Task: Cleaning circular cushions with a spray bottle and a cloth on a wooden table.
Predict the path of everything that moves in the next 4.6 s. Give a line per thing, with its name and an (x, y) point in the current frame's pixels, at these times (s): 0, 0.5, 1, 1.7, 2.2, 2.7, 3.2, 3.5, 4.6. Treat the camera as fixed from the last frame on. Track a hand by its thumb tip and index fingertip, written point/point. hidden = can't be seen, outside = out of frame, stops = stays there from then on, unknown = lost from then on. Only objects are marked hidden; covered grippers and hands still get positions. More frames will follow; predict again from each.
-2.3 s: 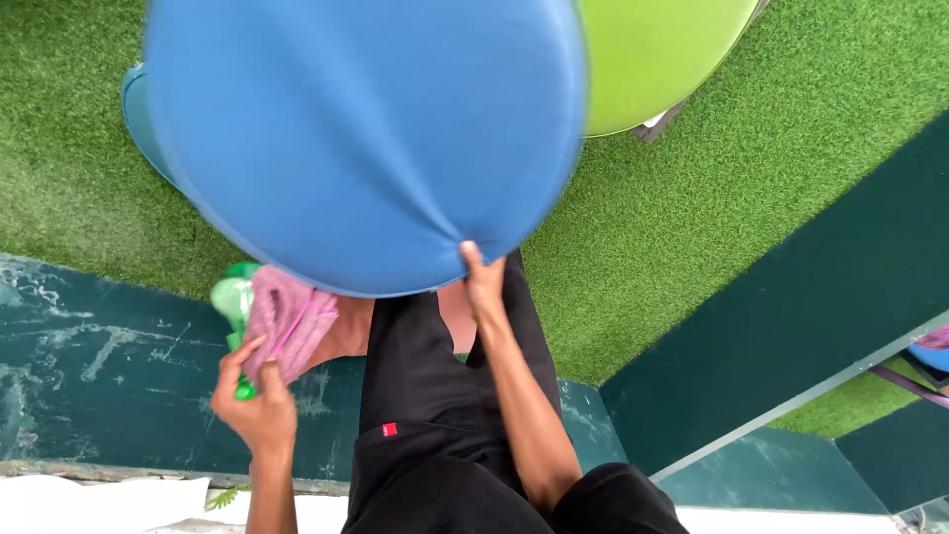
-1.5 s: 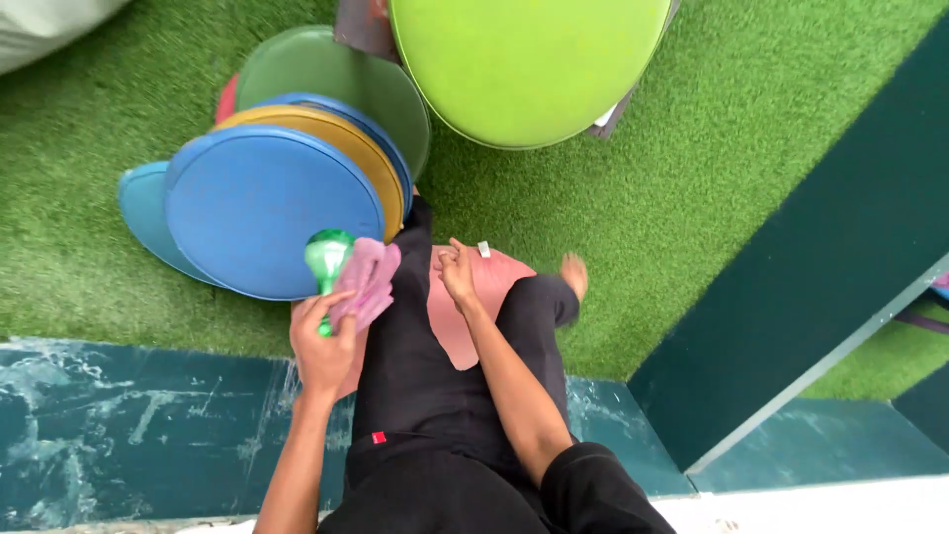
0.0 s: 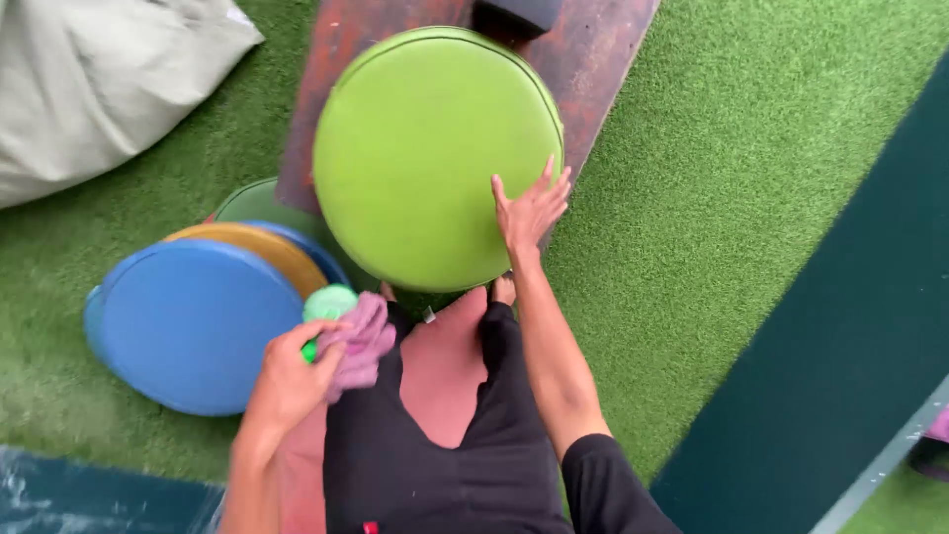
lime green round cushion: (437, 160) (417, 198) (444, 212) (444, 212) (444, 212) (444, 212) (444, 212) (444, 212) (453, 175)
green spray bottle: (325, 314) (389, 292) (428, 263) (397, 264) (393, 234) (379, 237) (363, 239) (337, 236) (308, 95)
pink cleaning cloth: (360, 341) (397, 323) (454, 238) (540, 217) (514, 177) (545, 191) (490, 214) (489, 212) (465, 139)
left hand: (338, 344)/(349, 330) (380, 339)/(393, 319) (449, 252)/(442, 243) (428, 239)/(430, 227) (430, 207)/(416, 201) (416, 211)/(408, 201) (376, 209)/(376, 184) (333, 214)/(336, 210) (355, 67)/(370, 49)
right hand: (494, 175)/(556, 156) (489, 208)/(535, 179) (454, 233)/(460, 224) (538, 221)/(541, 193) (514, 192)/(520, 172) (575, 202)/(575, 181) (453, 204)/(479, 164) (455, 205)/(480, 165) (435, 139)/(437, 89)

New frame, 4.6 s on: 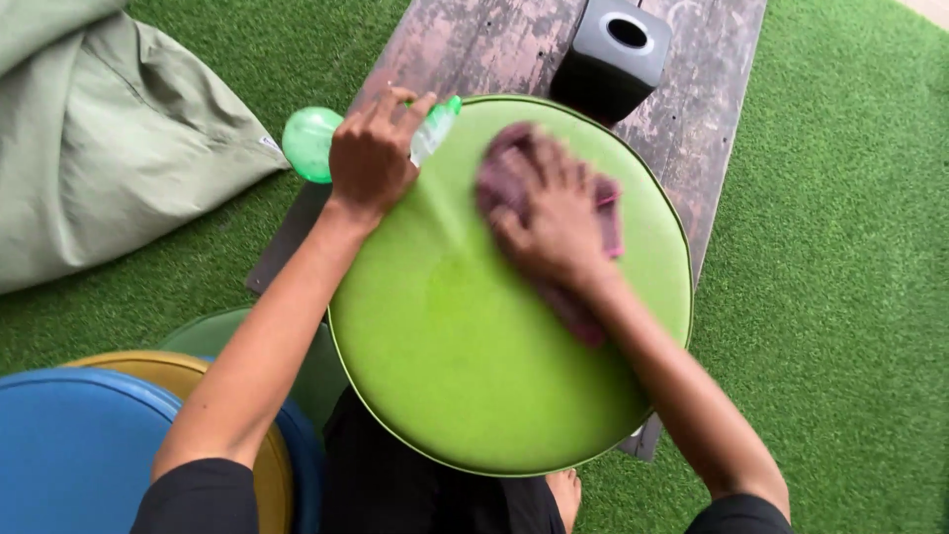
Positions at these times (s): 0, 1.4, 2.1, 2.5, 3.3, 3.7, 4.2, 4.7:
lime green round cushion: (510, 285) (510, 276) (511, 271) (516, 273) (514, 266) (510, 267) (522, 245) (522, 245)
green spray bottle: (329, 144) (397, 155) (379, 172) (382, 170) (368, 166) (373, 162) (380, 155) (392, 156)
pink cleaning cloth: (541, 215) (622, 255) (623, 251) (628, 253) (555, 237) (612, 285) (498, 235) (663, 225)
left hand: (400, 121)/(426, 90) (422, 167)/(407, 124) (417, 176)/(385, 143) (416, 178)/(385, 146) (406, 172)/(374, 139) (405, 170)/(374, 136) (417, 161)/(379, 125) (426, 165)/(389, 131)
right hand: (497, 214)/(507, 147) (583, 251)/(599, 193) (590, 235)/(604, 188) (589, 240)/(603, 192) (507, 223)/(534, 162) (588, 271)/(592, 230) (459, 275)/(451, 205) (639, 205)/(665, 164)

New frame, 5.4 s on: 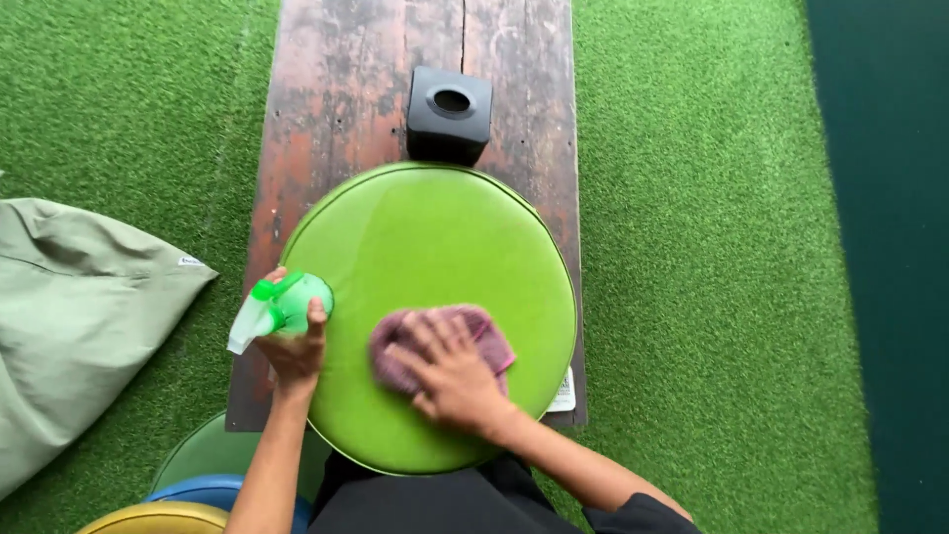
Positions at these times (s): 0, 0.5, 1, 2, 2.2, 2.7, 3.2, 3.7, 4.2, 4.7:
pink cleaning cloth: (437, 352) (506, 255) (458, 414) (509, 350) (511, 253) (479, 368) (385, 232) (490, 218) (474, 212) (393, 225)
right hand: (413, 397)/(386, 349) (474, 262)/(478, 216) (436, 471)/(404, 423) (488, 364)/(466, 326) (461, 236)/(475, 208) (462, 409)/(440, 366) (336, 263)/(322, 219) (459, 204)/(471, 175) (441, 199)/(451, 177) (328, 235)/(323, 208)

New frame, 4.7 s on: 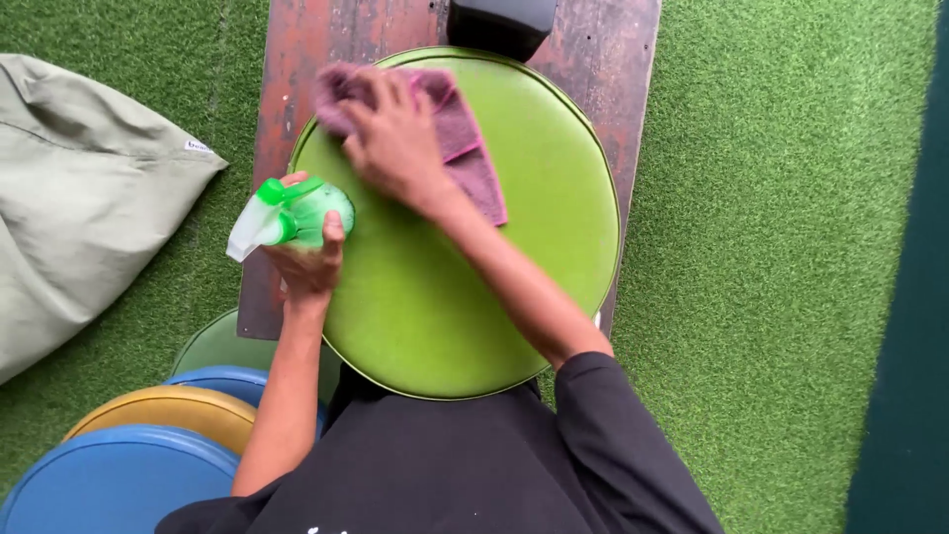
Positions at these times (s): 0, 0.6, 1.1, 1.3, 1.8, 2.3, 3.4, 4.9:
green spray bottle: (302, 214) (314, 206) (316, 208) (314, 217) (288, 217) (295, 218) (299, 217) (249, 329)
pink cleaning cloth: (423, 133) (516, 166) (472, 347) (562, 290) (422, 232) (571, 231) (462, 160) (524, 288)
left hand: (332, 212)/(298, 180) (345, 214)/(300, 189) (331, 214)/(296, 187) (333, 222)/(302, 189) (341, 194)/(272, 188) (337, 205)/(282, 187) (332, 220)/(298, 197) (287, 287)/(267, 293)
right hand: (348, 138)/(342, 103) (465, 149)/(490, 104) (456, 406)/(434, 348) (539, 288)/(544, 240) (396, 259)/(376, 208) (552, 208)/(570, 173) (437, 189)/(429, 137) (500, 282)/(503, 237)

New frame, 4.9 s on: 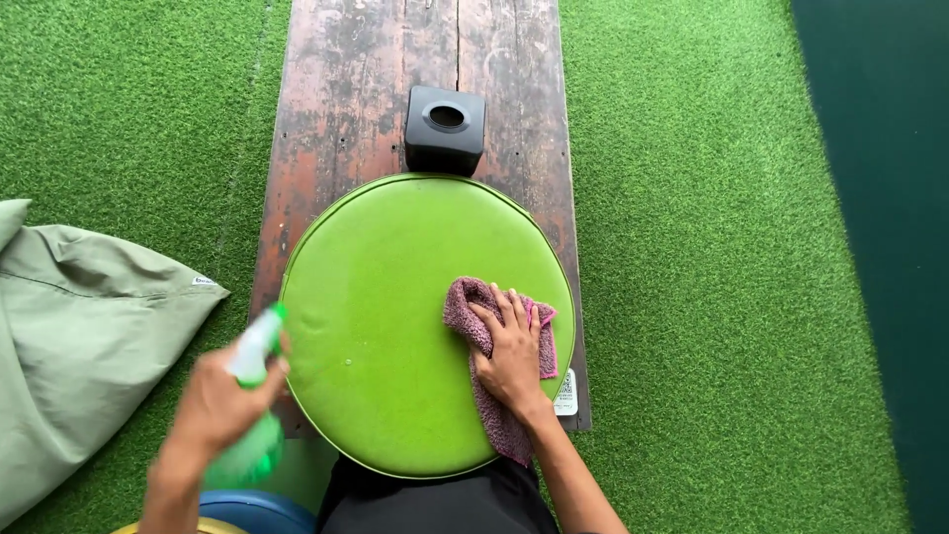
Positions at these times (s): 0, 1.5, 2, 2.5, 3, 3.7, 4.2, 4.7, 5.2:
green spray bottle: (249, 415) (318, 171) stops
pink cleaning cloth: (497, 349) (412, 267) (417, 413) (460, 242) (436, 420) (383, 292) (533, 305) (385, 332) (516, 274)
left hand: (284, 367)/(267, 376) (284, 307)/(279, 287) (285, 306)/(281, 289) (289, 309)/(283, 287) (286, 307)/(281, 287) (296, 299)/(289, 251) (302, 302)/(295, 250) (294, 291)/(288, 256) (322, 288)/(290, 258)
right hand: (475, 347)/(471, 305) (389, 266)/(374, 227) (405, 470)/(373, 444) (417, 233)/(425, 208) (439, 468)/(408, 443) (360, 326)/(344, 292) (515, 280)/(519, 259) (366, 366)/(349, 330) (493, 248)/(494, 226)

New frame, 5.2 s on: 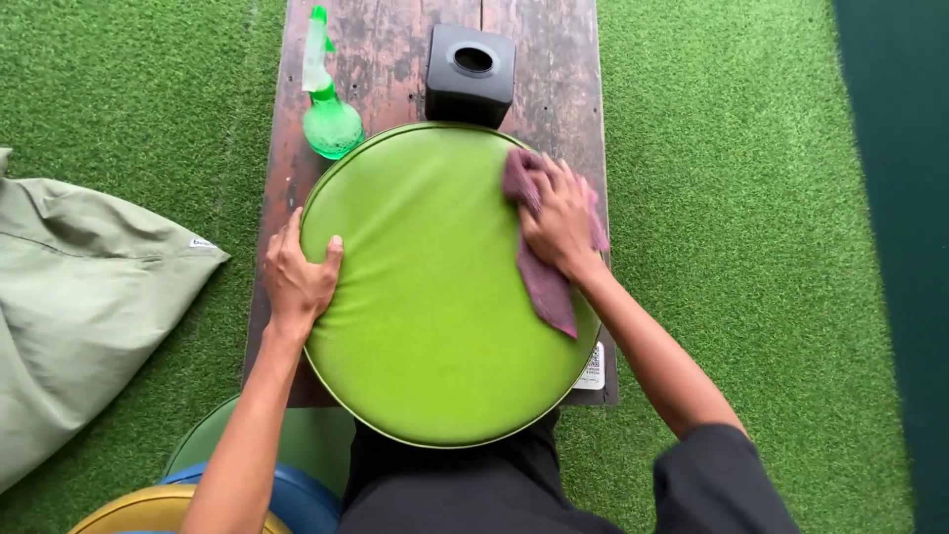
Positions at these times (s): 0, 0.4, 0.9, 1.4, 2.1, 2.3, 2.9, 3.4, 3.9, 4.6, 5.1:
pink cleaning cloth: (546, 234) (432, 202) (487, 342) (442, 211) (570, 292) (533, 220) (494, 367) (474, 206) (483, 376) (374, 260) (544, 256)
left hand: (335, 244)/(299, 210) (298, 234)/(295, 209) (299, 227)/(294, 205) (300, 223)/(294, 212) (302, 226)/(308, 214) (304, 228)/(309, 219) (293, 231)/(302, 221) (301, 229)/(304, 222) (300, 229)/(302, 221) (291, 240)/(303, 219) (298, 242)/(306, 224)
right hand: (522, 205)/(524, 181) (386, 188)/(390, 155) (473, 353)/(450, 317) (410, 194)/(407, 162) (560, 265)/(564, 235) (505, 197)/(511, 164) (489, 413)/(458, 376) (440, 200)/(433, 160) (493, 433)/(452, 395) (326, 279)/(310, 238) (521, 239)/(528, 208)

